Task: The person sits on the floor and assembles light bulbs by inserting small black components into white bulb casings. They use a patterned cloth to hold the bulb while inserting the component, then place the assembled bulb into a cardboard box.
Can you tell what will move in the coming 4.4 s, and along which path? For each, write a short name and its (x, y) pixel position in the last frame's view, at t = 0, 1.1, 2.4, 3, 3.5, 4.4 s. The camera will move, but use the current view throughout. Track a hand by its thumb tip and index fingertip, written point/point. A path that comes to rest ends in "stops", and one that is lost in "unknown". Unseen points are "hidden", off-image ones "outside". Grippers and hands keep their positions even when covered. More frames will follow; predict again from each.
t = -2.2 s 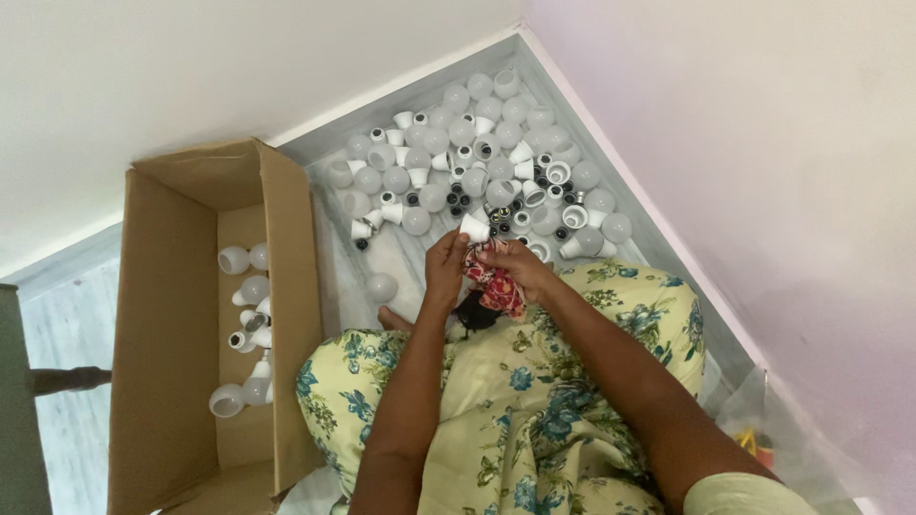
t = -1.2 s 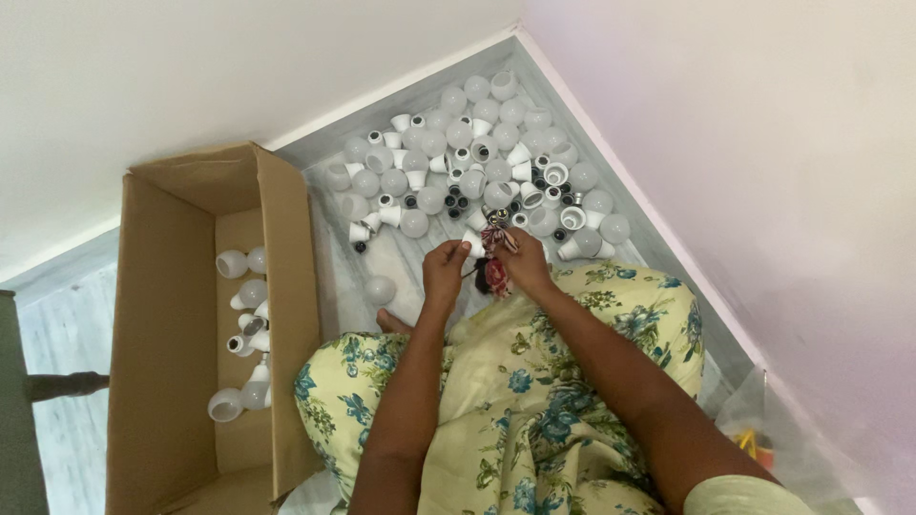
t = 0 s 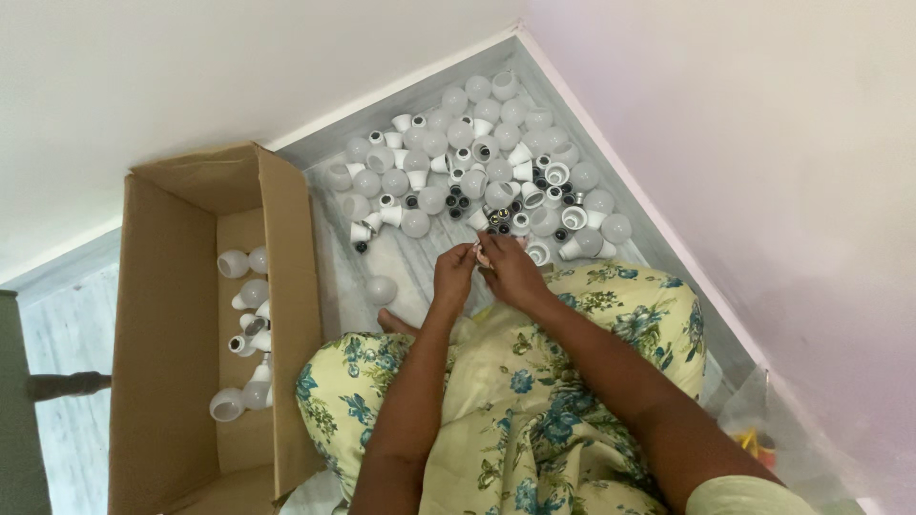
red patterned cloth: (482, 262) (494, 287) (486, 261) (497, 284) stops

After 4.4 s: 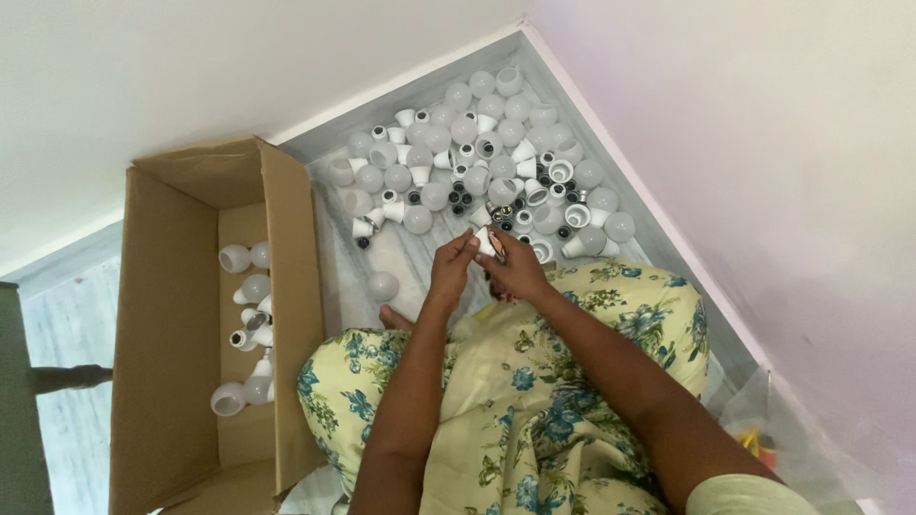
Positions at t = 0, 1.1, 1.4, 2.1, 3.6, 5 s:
red patterned cloth: (498, 288) (489, 292) (494, 287) (496, 285) (493, 276) (503, 309)
white bulb casing: (485, 242) (470, 238) (353, 220) (257, 294) hidden hidden
frosted bulb dome: (382, 286) (382, 286) (382, 286) (382, 286) (460, 266) hidden
left hand: (475, 241)/(481, 236) (458, 234)/(466, 237) (350, 229)/(354, 223) (290, 274)/(272, 290) (466, 280)/(454, 255) (489, 252)/(492, 253)
right hand: (479, 257)/(486, 232) (487, 246)/(482, 255) (488, 256)/(482, 249) (493, 250)/(486, 247) (495, 256)/(492, 235) (496, 245)/(481, 256)

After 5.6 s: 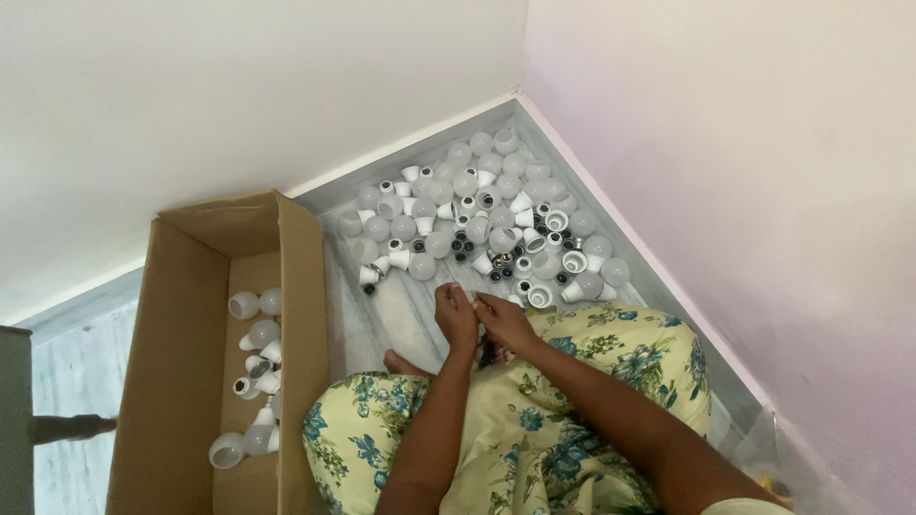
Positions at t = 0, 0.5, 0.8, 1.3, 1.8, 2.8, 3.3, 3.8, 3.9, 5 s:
red patterned cloth: (491, 348) (499, 327) (491, 342) (495, 344) (492, 338) (501, 327) (494, 339) (496, 335) (496, 338) (499, 343)
frosted bulb dome: (469, 299) (475, 298) (468, 306) (477, 299) (481, 293) (487, 291) (472, 298) (472, 293) (468, 298) (477, 298)
left hand: (457, 285)/(456, 285) (481, 287)/(481, 285) (457, 282)/(472, 287) (462, 278)/(477, 286) (463, 281)/(468, 281) (472, 279)/(477, 279) (454, 277)/(471, 284) (459, 275)/(472, 285) (455, 278)/(467, 288) (463, 278)/(471, 282)
right hand: (476, 305)/(476, 300) (488, 293)/(483, 288) (472, 321)/(471, 289) (479, 316)/(474, 277) (478, 311)/(473, 276) (486, 299)/(482, 276) (479, 314)/(472, 279) stops

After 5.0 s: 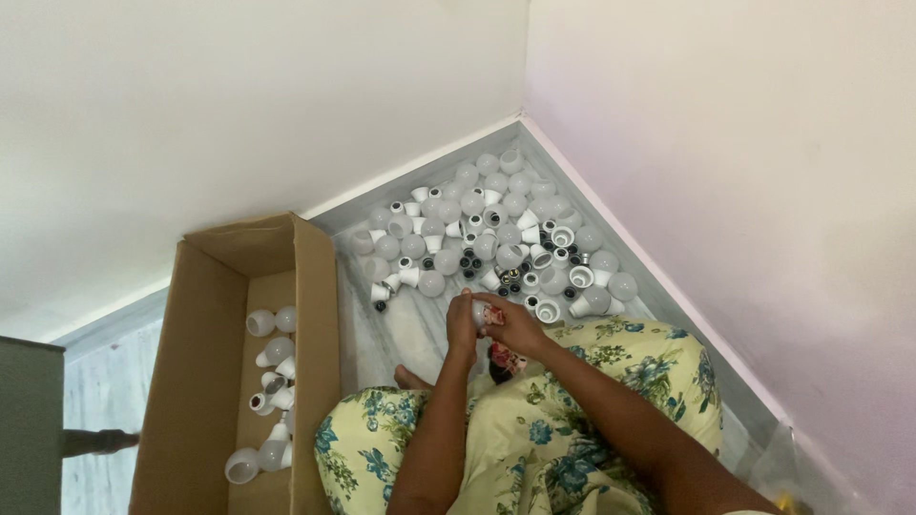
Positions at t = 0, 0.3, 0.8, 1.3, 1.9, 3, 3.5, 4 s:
red patterned cloth: (502, 356) (502, 353) (502, 353) (503, 351) (499, 348) (510, 312) (505, 324) (486, 306)
frosted bulb dome: (481, 312) (488, 308) (486, 305) (487, 302) (482, 299) (461, 305) (490, 303) (484, 305)
left hand: (467, 293)/(475, 297) (475, 292)/(479, 295) (466, 293)/(476, 293) (468, 290)/(475, 289) (462, 291)/(470, 290) (452, 286)/(461, 290) (488, 296)/(489, 286) (480, 300)/(480, 285)
right hand: (484, 329)/(476, 292) (485, 321)/(481, 289) (484, 324)/(481, 286) (485, 323)/(481, 287) (480, 320)/(482, 284) (514, 285)/(506, 281) (502, 287)/(498, 280) (489, 313)/(486, 280)

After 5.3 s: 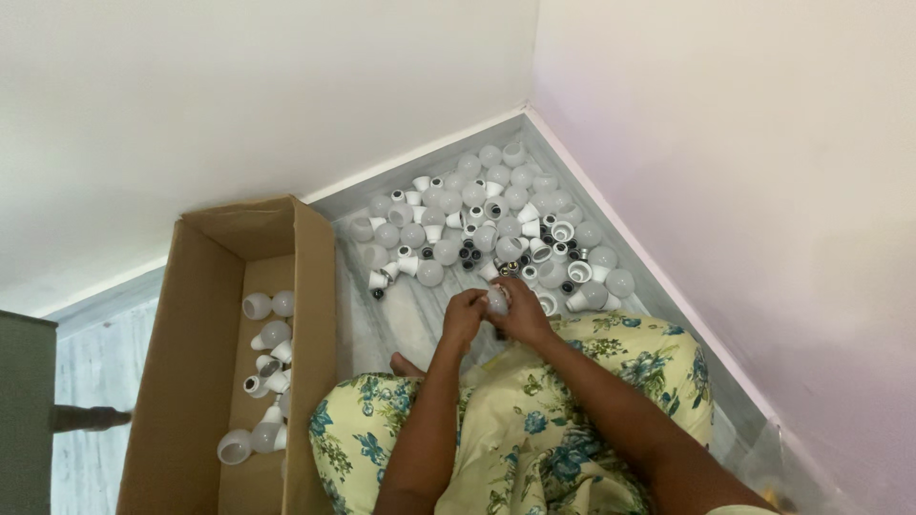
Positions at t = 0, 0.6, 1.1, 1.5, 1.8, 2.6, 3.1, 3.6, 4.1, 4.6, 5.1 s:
red patterned cloth: (501, 328) (524, 290) (497, 327) (497, 330) (522, 287) (496, 336) (495, 332) (494, 328) (502, 324) (502, 334) (513, 334)
frosted bulb dome: (497, 300) (491, 304) (496, 291) (491, 292) (485, 301) (492, 296) (491, 297) (495, 282) (498, 281) (447, 281) (285, 332)
left hand: (484, 296)/(490, 294) (482, 294)/(487, 292) (480, 289)/(487, 288) (478, 289)/(485, 287) (480, 291)/(483, 287) (480, 288)/(486, 293) (483, 292)/(490, 290) (480, 287)/(490, 285) (496, 297)/(496, 293) (449, 291)/(450, 284) (331, 301)/(288, 311)
right hand: (485, 313)/(494, 279) (481, 314)/(488, 285) (486, 302)/(493, 280) (483, 305)/(491, 275) (481, 316)/(485, 278) (484, 308)/(485, 284) (482, 308)/(484, 279) (489, 292)/(490, 271) (517, 270)/(495, 276) (500, 296)/(489, 293) (507, 299)/(499, 298)

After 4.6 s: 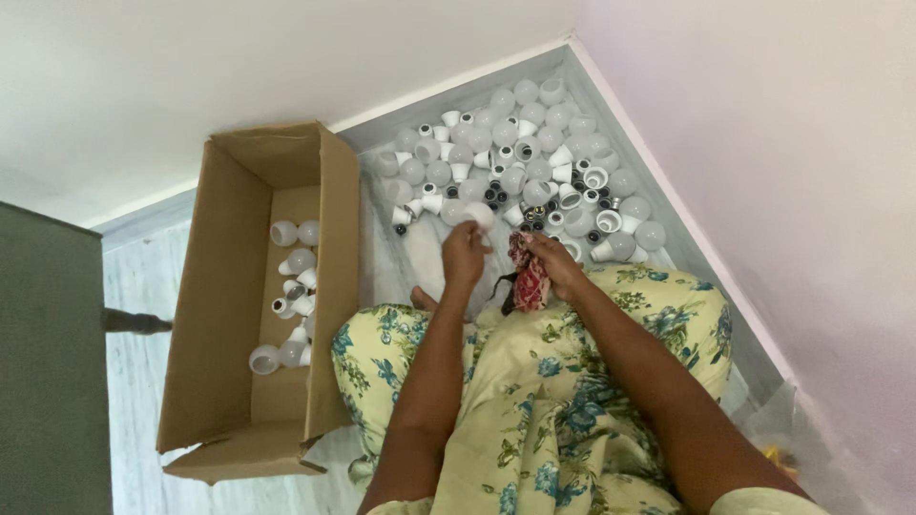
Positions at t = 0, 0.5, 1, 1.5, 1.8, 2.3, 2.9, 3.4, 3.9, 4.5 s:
red patterned cloth: (527, 279) (539, 280) (543, 287) (626, 255) (599, 280) (585, 269) (559, 276) (544, 257) (541, 270) (542, 275)
frosted bulb dome: (477, 217) (308, 260) (304, 274) stops
white bulb casing: (570, 250) (570, 250) (570, 250) (570, 250) (582, 255) (557, 229) (528, 233) (515, 223) (524, 237) (535, 238)
left hand: (476, 231)/(476, 224) (356, 235)/(312, 242) (365, 227)/(308, 237) (556, 278)/(547, 245) (551, 304)/(558, 287) (549, 277)/(531, 240) (524, 239)/(519, 215) (513, 245)/(511, 222) (522, 248)/(522, 226) (531, 249)/(529, 227)
right hand: (528, 239)/(517, 236) (535, 243)/(526, 242) (530, 257)/(527, 258) (596, 225)/(598, 210) (591, 276)/(582, 259) (575, 258)/(556, 234) (543, 245)/(534, 238) (553, 235)/(560, 213) (539, 238)/(530, 230) (540, 230)/(534, 233)

